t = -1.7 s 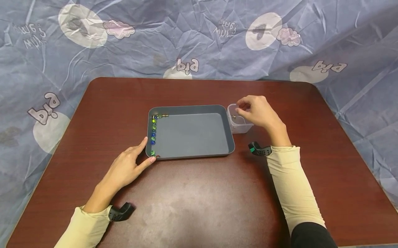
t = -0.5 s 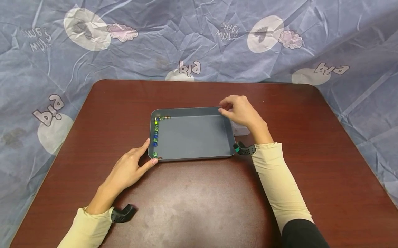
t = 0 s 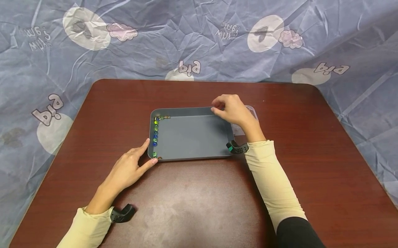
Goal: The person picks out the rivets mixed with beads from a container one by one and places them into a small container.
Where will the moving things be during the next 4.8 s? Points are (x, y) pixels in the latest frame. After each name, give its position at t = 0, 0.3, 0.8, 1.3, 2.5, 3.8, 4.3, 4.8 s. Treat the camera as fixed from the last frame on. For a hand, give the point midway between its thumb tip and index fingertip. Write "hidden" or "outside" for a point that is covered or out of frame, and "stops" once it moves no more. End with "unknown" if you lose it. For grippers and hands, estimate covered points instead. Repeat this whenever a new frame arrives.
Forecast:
right hand: (216, 107) (211, 107) (203, 107) (196, 106) (181, 107) (162, 119) stops

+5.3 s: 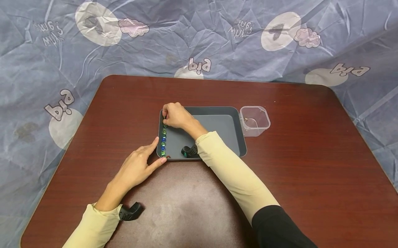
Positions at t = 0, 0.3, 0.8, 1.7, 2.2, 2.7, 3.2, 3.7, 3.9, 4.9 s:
small gold rivet: hidden hidden hidden (175, 113) (182, 112) (190, 112) (198, 114) (205, 112) (207, 111) (222, 106)
right hand: (169, 119) (169, 119) (170, 116) (180, 115) (187, 114) (196, 113) (204, 114) (210, 112) (212, 111) (228, 106)

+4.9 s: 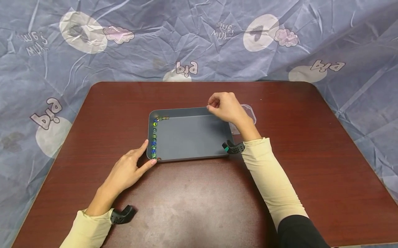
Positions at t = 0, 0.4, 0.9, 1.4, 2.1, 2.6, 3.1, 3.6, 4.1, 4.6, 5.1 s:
small gold rivet: (208, 106) (218, 105) (228, 106) (237, 106) (242, 120) stops
right hand: (213, 106) (223, 106) (234, 107) (242, 107) (240, 107) (236, 107) (227, 106) (218, 106) (208, 109) (200, 109) (190, 109)

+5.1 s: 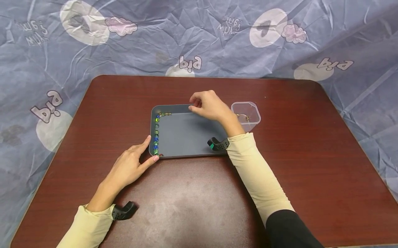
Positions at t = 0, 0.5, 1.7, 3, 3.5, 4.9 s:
small gold rivet: (167, 114) (167, 114) hidden hidden (163, 118) (177, 117)
right hand: (195, 106) (185, 107) (165, 116) (167, 119) (167, 120) (181, 116)

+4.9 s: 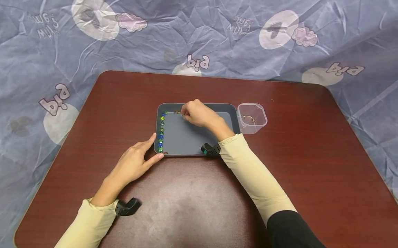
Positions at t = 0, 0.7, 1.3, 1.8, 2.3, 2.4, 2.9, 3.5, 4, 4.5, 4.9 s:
small gold rivet: (183, 116) (191, 116) (197, 115) (202, 114) (209, 112) (210, 112) (218, 110) (229, 108) (237, 108) (245, 109) (247, 117)
right hand: (188, 115) (195, 116) (201, 115) (206, 114) (213, 112) (214, 112) (222, 111) (234, 109) (242, 109) (250, 110) (254, 109)

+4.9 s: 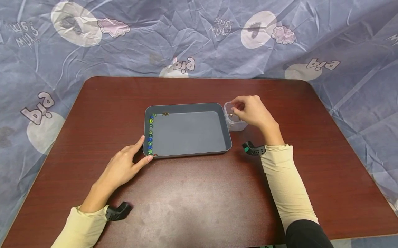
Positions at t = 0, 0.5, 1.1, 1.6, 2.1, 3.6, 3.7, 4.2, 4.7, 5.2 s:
right hand: (238, 107) (236, 105) (227, 105) (217, 102) (208, 102) (184, 105) (183, 106) (174, 115) (170, 118) (169, 116)

